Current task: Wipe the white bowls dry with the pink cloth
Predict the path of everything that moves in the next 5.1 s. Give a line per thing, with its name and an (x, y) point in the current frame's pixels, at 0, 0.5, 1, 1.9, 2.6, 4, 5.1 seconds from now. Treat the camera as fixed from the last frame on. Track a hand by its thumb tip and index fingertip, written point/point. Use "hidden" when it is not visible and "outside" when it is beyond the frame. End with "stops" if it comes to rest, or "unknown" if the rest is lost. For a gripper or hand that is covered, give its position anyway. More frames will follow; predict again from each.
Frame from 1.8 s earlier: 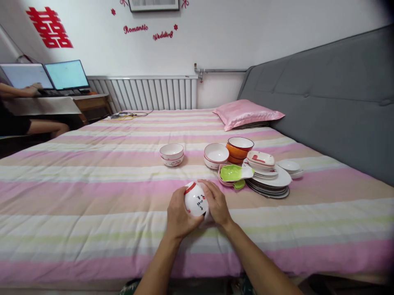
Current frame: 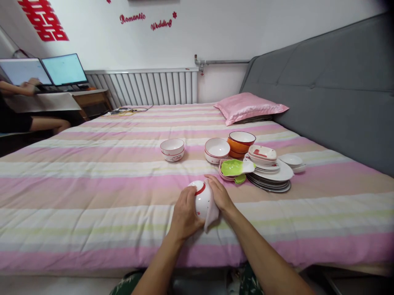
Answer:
white bowl with red base and cartoon print: (201, 200) (196, 197) (190, 195) (183, 190) (195, 193) (183, 188) (190, 193)
pink cloth: (212, 211) (206, 212) (200, 215) (192, 181) (208, 208) (191, 183) (203, 208)
left hand: (208, 213)/(199, 188) (204, 210)/(193, 187) (196, 205)/(185, 185) (189, 199)/(180, 186) (198, 206)/(186, 185) (190, 197)/(178, 183) (194, 203)/(184, 186)
right hand: (211, 179)/(205, 177) (201, 188)/(201, 178) (196, 195)/(189, 183) (185, 205)/(174, 196) (208, 179)/(200, 174) (186, 206)/(177, 196) (204, 190)/(195, 182)

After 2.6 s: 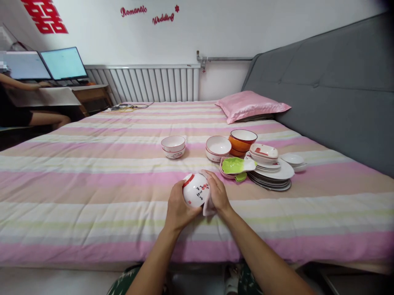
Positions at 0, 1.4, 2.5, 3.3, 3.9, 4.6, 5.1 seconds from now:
white bowl with red base and cartoon print: (196, 190) (184, 185) (191, 190) (190, 188) (199, 191) (198, 195) (193, 192)
pink cloth: (209, 205) (193, 179) (205, 205) (199, 178) (213, 205) (211, 213) (197, 178)
left hand: (199, 203)/(187, 182) (191, 194)/(179, 180) (195, 200)/(185, 182) (195, 195)/(186, 182) (201, 202)/(191, 182) (202, 206)/(193, 185) (196, 200)/(191, 184)
right hand: (209, 176)/(201, 171) (187, 202)/(178, 193) (206, 187)/(196, 179) (196, 196)/(187, 185) (210, 175)/(202, 172) (206, 183)/(196, 180) (193, 198)/(184, 191)

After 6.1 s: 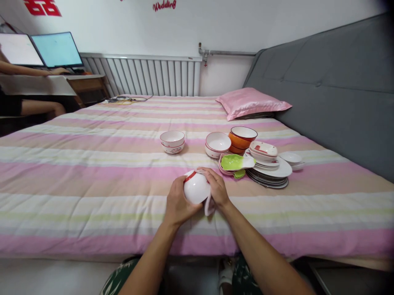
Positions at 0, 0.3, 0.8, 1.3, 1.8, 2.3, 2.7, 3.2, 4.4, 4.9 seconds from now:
white bowl with red base and cartoon print: (196, 188) (193, 185) (185, 183) (183, 182) (191, 185) (197, 183) (196, 188) (192, 189) (195, 186) (189, 183)
pink cloth: (209, 204) (207, 202) (200, 208) (190, 178) (201, 210) (208, 205) (209, 206) (199, 215) (210, 201) (203, 205)
left hand: (200, 198)/(189, 178) (195, 195)/(185, 177) (191, 192)/(177, 176) (188, 190)/(179, 178) (197, 195)/(187, 176) (201, 197)/(188, 169) (197, 198)/(190, 177) (195, 196)/(191, 178) (196, 197)/(187, 176) (192, 193)/(180, 176)
right hand: (206, 171)/(198, 170) (207, 171)/(199, 167) (198, 185)/(189, 175) (181, 202)/(172, 192) (199, 181)/(190, 174) (210, 173)/(201, 168) (208, 174)/(199, 170) (195, 189)/(186, 181) (209, 169)/(200, 168) (205, 177)/(197, 168)

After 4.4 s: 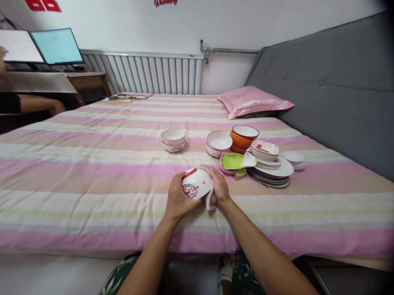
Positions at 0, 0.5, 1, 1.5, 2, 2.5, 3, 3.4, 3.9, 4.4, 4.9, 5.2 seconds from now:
white bowl with red base and cartoon print: (196, 184) (190, 182) (184, 181) (182, 179) (186, 180) (191, 182) (195, 183) (195, 183) (190, 184) (188, 181) (188, 180) (193, 183)
pink cloth: (211, 199) (204, 204) (194, 173) (192, 174) (195, 173) (203, 205) (206, 204) (207, 204) (201, 209) (199, 175) (200, 175) (202, 209)
left hand: (197, 195)/(188, 175) (193, 191)/(181, 174) (191, 188)/(179, 173) (189, 185)/(179, 175) (192, 187)/(182, 174) (196, 192)/(185, 174) (200, 193)/(187, 174) (199, 194)/(187, 175) (196, 193)/(186, 176) (193, 188)/(186, 176) (193, 187)/(187, 176) (197, 192)/(189, 174)
right hand: (210, 168)/(202, 166) (206, 175)/(198, 166) (190, 193)/(182, 180) (181, 200)/(173, 188) (189, 188)/(181, 177) (203, 175)/(194, 166) (210, 171)/(202, 165) (210, 172)/(202, 165) (198, 184)/(192, 172) (184, 199)/(178, 185) (186, 193)/(178, 181) (200, 179)/(193, 170)

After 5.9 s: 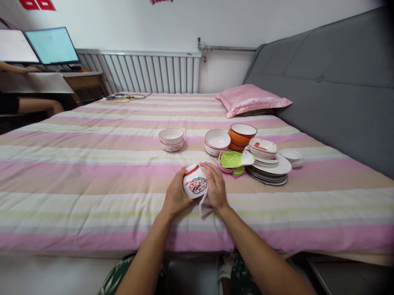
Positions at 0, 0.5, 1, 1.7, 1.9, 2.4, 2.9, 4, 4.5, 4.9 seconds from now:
white bowl with red base and cartoon print: (196, 182) (192, 185) (187, 182) (190, 185) (192, 186) (196, 185) (194, 187) stops
pink cloth: (205, 205) (202, 208) (197, 175) (198, 213) (201, 210) (206, 206) (203, 207) (200, 210) (208, 203) (203, 207)
left hand: (199, 194)/(187, 168) (196, 194)/(186, 174) (191, 190)/(185, 175) (193, 192)/(188, 175) (195, 196)/(188, 175) (200, 196)/(189, 174) (196, 198)/(189, 176) (194, 195)/(188, 175) stops
right hand: (210, 171)/(200, 164) (204, 176)/(194, 169) (182, 199)/(174, 186) (193, 182)/(186, 173) (200, 176)/(191, 170) (208, 170)/(199, 165) (201, 176)/(196, 171) (195, 182)/(189, 175) (204, 168)/(197, 168) (201, 175)/(195, 169)

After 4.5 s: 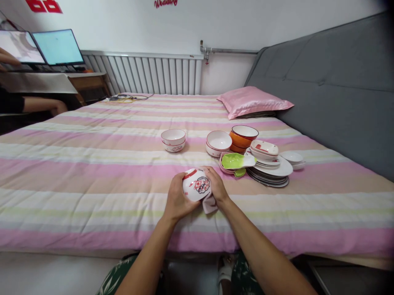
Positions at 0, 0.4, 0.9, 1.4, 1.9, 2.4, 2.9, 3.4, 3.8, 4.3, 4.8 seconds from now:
white bowl with red base and cartoon print: (197, 185) (194, 186) (189, 186) (188, 181) (191, 183) (194, 182) (197, 182) (196, 185) (194, 186) stops
pink cloth: (209, 203) (205, 207) (199, 212) (205, 181) (200, 209) (205, 205) (208, 202) (207, 205) (205, 209) (198, 172) (202, 212)
left hand: (200, 195)/(189, 175) (198, 196)/(187, 175) (194, 193)/(187, 176) (192, 189)/(186, 176) (195, 191)/(187, 174) (197, 198)/(186, 170) (196, 197)/(188, 169) (198, 196)/(188, 174) (198, 195)/(188, 175) (194, 189)/(188, 176) (197, 192)/(189, 177)
right hand: (205, 169)/(199, 169) (203, 175)/(198, 169) (193, 188)/(186, 176) (182, 200)/(173, 187) (198, 178)/(190, 171) (209, 171)/(201, 166) (213, 169)/(205, 164) (209, 171)/(201, 167) (207, 177)/(197, 170) (192, 190)/(183, 178) (199, 181)/(188, 174)

